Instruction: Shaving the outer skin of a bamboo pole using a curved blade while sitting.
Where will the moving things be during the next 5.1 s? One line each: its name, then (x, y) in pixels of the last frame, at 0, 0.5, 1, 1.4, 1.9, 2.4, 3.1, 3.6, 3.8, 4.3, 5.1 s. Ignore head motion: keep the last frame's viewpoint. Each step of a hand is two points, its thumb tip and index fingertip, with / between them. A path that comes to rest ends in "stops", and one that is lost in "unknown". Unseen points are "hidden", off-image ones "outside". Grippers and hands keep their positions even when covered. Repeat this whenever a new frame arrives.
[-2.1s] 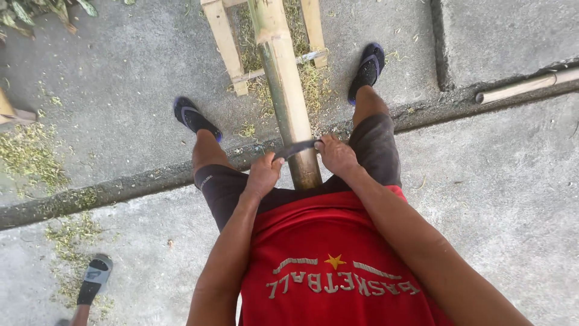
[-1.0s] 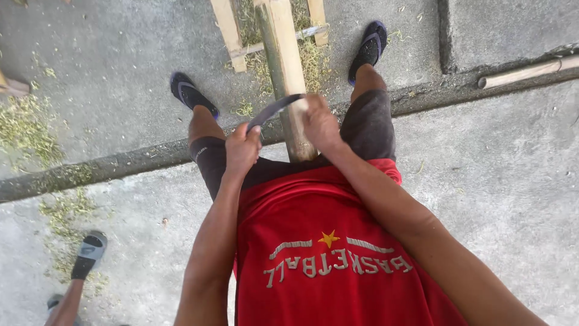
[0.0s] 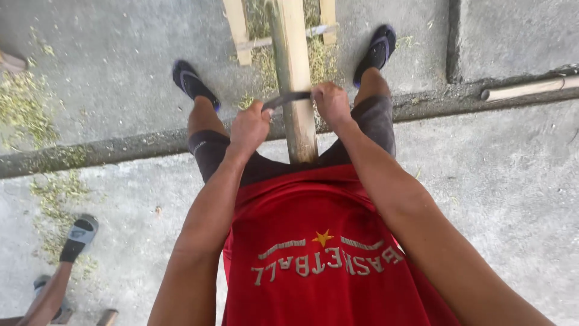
curved metal blade: (285, 98) (282, 110) (284, 107) (281, 93) (261, 95) (282, 75) (279, 44) (278, 46) (277, 54) (277, 47) (280, 44)
left hand: (272, 114)/(264, 111) (268, 120)/(264, 115) (268, 118)/(263, 117) (275, 118)/(276, 118) (263, 133)/(262, 130) (267, 91)/(268, 73) (252, 38)/(258, 29) (260, 35)/(256, 38) (254, 35)/(255, 36) (257, 41)/(258, 43) (251, 26)/(257, 28)
right hand: (316, 90)/(316, 95) (317, 103)/(317, 105) (323, 98)/(322, 102) (293, 110)/(297, 102) (337, 74)/(323, 82) (310, 41)/(311, 52) (326, 18)/(329, 3) (324, 23)/(316, 13) (328, 24)/(323, 14) (329, 26)/(318, 16) (323, 24)/(326, 9)

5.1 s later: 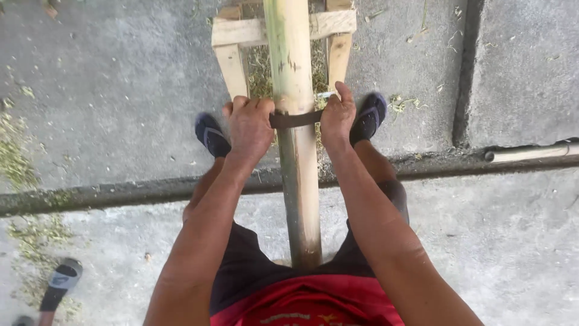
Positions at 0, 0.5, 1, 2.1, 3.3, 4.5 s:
right hand: (333, 99)/(337, 84) (335, 98)/(344, 84) (335, 95)/(339, 81) (342, 89)/(336, 83) (328, 89)/(319, 91) (323, 89)/(317, 91)

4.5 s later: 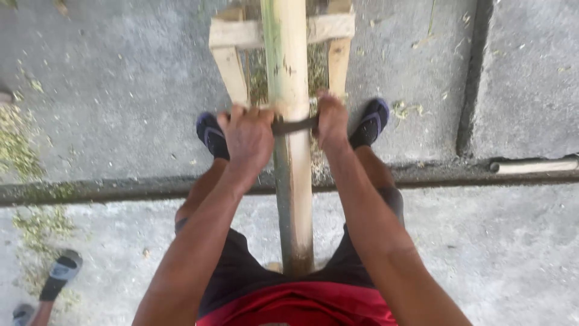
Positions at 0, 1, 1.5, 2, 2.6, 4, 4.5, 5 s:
curved metal blade: (290, 127) (296, 116) (298, 134) (302, 136) (296, 133) (289, 88) (290, 105) (296, 97)
left hand: (267, 111)/(274, 113) (269, 118)/(273, 121) (276, 119)/(272, 126) (275, 111)/(274, 116) (276, 121)/(275, 123) (276, 99)/(269, 102) (276, 98)/(269, 104) (282, 98)/(274, 106)
right hand: (324, 89)/(318, 91) (337, 90)/(331, 84) (340, 105)/(335, 97) (353, 101)/(348, 94) (346, 108)/(344, 100) (326, 82)/(332, 91) (329, 81)/(334, 99) (332, 89)/(333, 99)

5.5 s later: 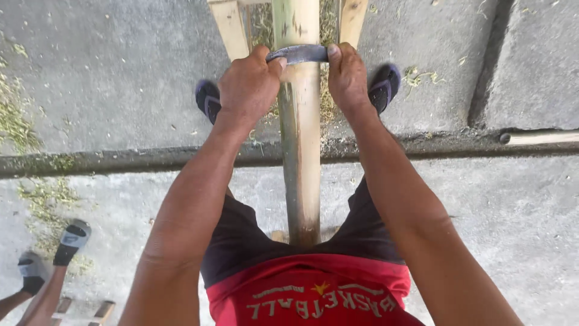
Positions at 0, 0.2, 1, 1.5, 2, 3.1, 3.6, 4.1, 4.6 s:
curved metal blade: (295, 54) (297, 67) (288, 71) (288, 73) (295, 70) (302, 84) (302, 101) (296, 93) (301, 79)
left hand: (282, 68)/(273, 75) (281, 69)/(271, 79) (272, 72)/(269, 83) (273, 77)/(266, 88) (281, 81)/(277, 87) (274, 92)/(274, 97) (271, 93)/(274, 92) (266, 80)/(270, 83) (270, 80)/(269, 86)
right hand: (336, 52)/(331, 72) (337, 55)/(334, 75) (332, 46)/(340, 65) (332, 50)/(341, 63) (339, 55)/(346, 62) (356, 66)/(354, 53) (352, 68)/(345, 60) (349, 56)/(343, 58) (354, 54)/(347, 43)

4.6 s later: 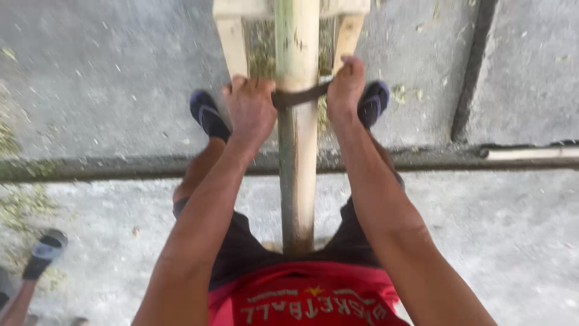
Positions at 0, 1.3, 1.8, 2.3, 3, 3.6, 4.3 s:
curved metal blade: (295, 98) (225, 185) (230, 178) (227, 171) (244, 165) (243, 172) (253, 152)
left hand: (266, 97)/(266, 103) (254, 221)/(250, 210) (256, 216)/(251, 205) (254, 212)/(251, 201) (261, 207)/(259, 196) (261, 212)/(259, 202) (265, 194)/(264, 184)
right hand: (344, 77)/(338, 67) (286, 137)/(294, 105) (297, 154)/(325, 122) (297, 141)/(323, 109) (304, 226)/(306, 201) (286, 149)/(304, 118) (300, 188)/(305, 161)

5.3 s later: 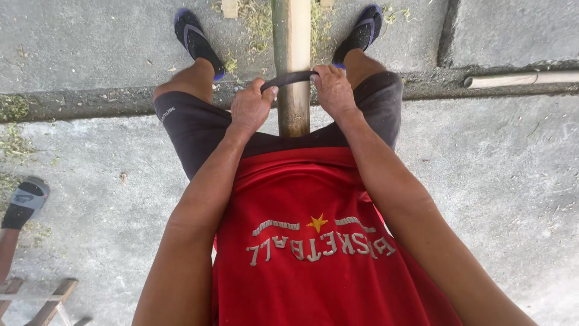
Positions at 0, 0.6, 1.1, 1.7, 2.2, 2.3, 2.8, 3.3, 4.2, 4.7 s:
curved metal blade: (284, 80) (289, 50) (286, 83) (288, 88) (287, 90) (285, 82) (278, 82) (272, 84) (271, 115) (270, 118)
left hand: (275, 89)/(266, 87) (280, 56)/(274, 61) (278, 89)/(268, 86) (279, 92)/(270, 92) (280, 95)/(268, 90) (279, 90)/(268, 88) (266, 89)/(258, 91) (260, 96)/(253, 96) (259, 126)/(253, 125) (259, 128)/(255, 126)
right hand: (313, 79)/(316, 73) (314, 45)/(321, 35) (311, 83)/(318, 78) (310, 89)/(320, 84) (311, 87)/(319, 82) (309, 83)/(318, 80) (308, 76)/(312, 75) (306, 75)/(309, 76) (307, 107)/(310, 109) (307, 110)/(309, 111)

